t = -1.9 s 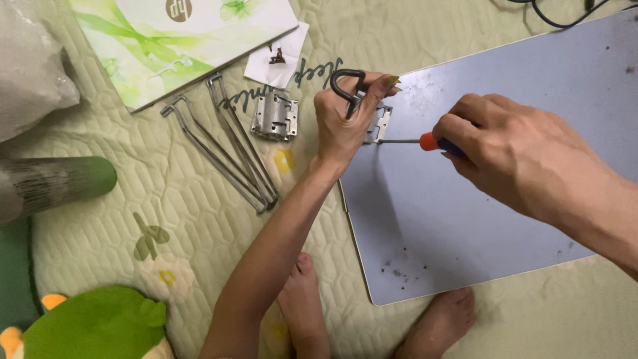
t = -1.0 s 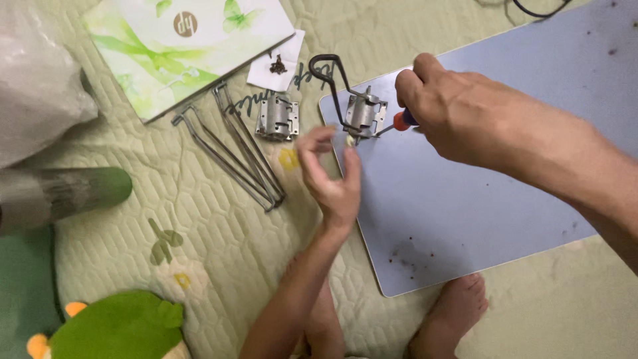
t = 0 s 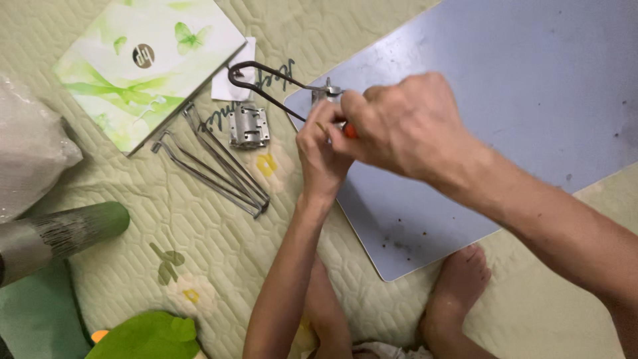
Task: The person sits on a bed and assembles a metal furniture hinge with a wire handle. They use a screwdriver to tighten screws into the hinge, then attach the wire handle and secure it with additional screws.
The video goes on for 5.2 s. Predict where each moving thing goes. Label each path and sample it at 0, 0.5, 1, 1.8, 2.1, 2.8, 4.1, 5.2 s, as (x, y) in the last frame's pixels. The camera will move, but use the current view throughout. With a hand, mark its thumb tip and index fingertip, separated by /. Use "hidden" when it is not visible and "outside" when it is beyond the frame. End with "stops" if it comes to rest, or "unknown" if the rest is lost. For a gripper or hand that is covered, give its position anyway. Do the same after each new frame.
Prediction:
orange and blue screwdriver: (349, 130) (347, 127) (350, 121) (359, 144) (353, 117) (359, 115) (355, 116) (350, 95)
left hand: (361, 123)/(348, 114) (353, 130)/(348, 105) (346, 127)/(347, 104) (393, 129)/(378, 125) (376, 115)/(365, 97) (391, 116)/(383, 101) (390, 116)/(370, 98) (395, 103)/(352, 86)
right hand: (334, 128)/(367, 109) (349, 145)/(359, 117) (353, 137)/(344, 110) (360, 151)/(352, 123) (350, 131)/(359, 110) (373, 129)/(372, 106) (362, 123)/(377, 106) (341, 104)/(371, 88)

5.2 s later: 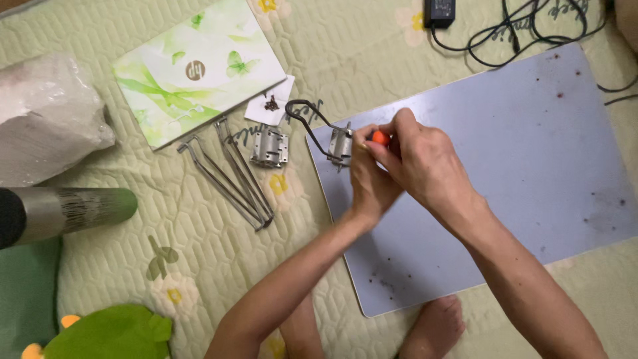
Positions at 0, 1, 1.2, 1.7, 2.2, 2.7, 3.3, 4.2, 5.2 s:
orange and blue screwdriver: (379, 140) (377, 152) (384, 148) (376, 133) (382, 150) (375, 129) (383, 155) (368, 137) (390, 148)
left hand: (412, 153)/(380, 133) (403, 150)/(386, 149) (403, 149)/(390, 152) (399, 155)/(394, 143) (405, 148)/(389, 146) (389, 144)/(378, 147) (411, 148)/(393, 149) (397, 151)/(379, 134) (388, 162)/(367, 126)
right hand: (370, 145)/(397, 137) (365, 158)/(393, 150) (371, 148)/(403, 141) (387, 140)/(368, 119) (373, 157)/(398, 146) (360, 125)/(393, 127) (369, 142)/(392, 149) (386, 148)/(373, 128) (403, 147)/(419, 133)

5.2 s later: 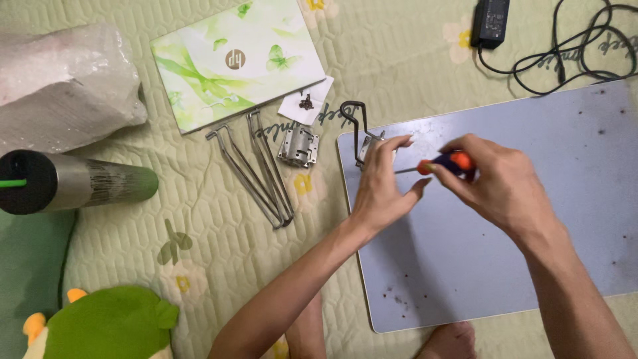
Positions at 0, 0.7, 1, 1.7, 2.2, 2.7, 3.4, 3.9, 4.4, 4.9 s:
orange and blue screwdriver: (427, 168) (472, 195) (475, 193) (451, 199) (451, 199) (451, 199) (451, 199) (451, 199) (451, 199) (448, 193)
silver bent wire handle: (269, 166) (269, 166) (269, 166) (269, 166) (269, 166) (233, 171) (256, 170) (257, 173) (264, 175) (264, 175)
left hand: (423, 181)/(408, 142) (343, 162)/(337, 158) (301, 139)/(295, 133) (290, 151)/(280, 143) (232, 172)/(221, 172) (237, 170)/(229, 171) (258, 172)/(254, 170) (253, 178)/(252, 176) (276, 118)/(274, 113) (298, 113)/(293, 106)
right hand: (442, 168)/(459, 156) (463, 221)/(474, 212) (470, 219)/(487, 206) (385, 203)/(394, 185) (257, 191)/(267, 175) (250, 196)/(266, 161) (262, 178)/(278, 160) (265, 198)/(281, 166) (318, 202)/(318, 188) (441, 196)/(464, 192)

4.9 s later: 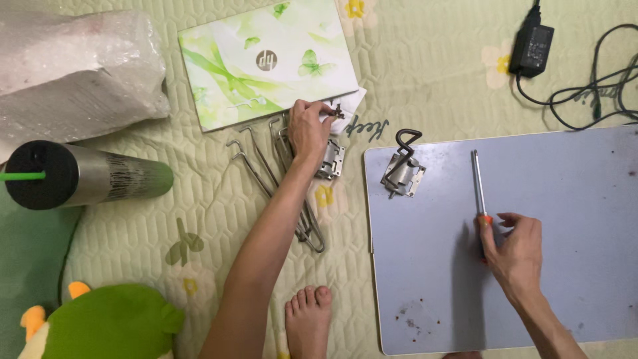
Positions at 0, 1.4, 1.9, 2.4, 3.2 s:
orange and blue screwdriver: (484, 218) (480, 244) (481, 238) (493, 243) (499, 251)
small dark screw: hidden hidden hidden (370, 148) (398, 178)
left hand: (331, 120)/(327, 112) (363, 174)/(370, 170) (328, 108)/(321, 103) (352, 149)/(357, 140) (387, 175)/(391, 163)
right hand: (478, 221)/(502, 219) (472, 255)/(493, 236) (473, 248)/(487, 233) (486, 254)/(503, 236) (495, 261)/(513, 247)

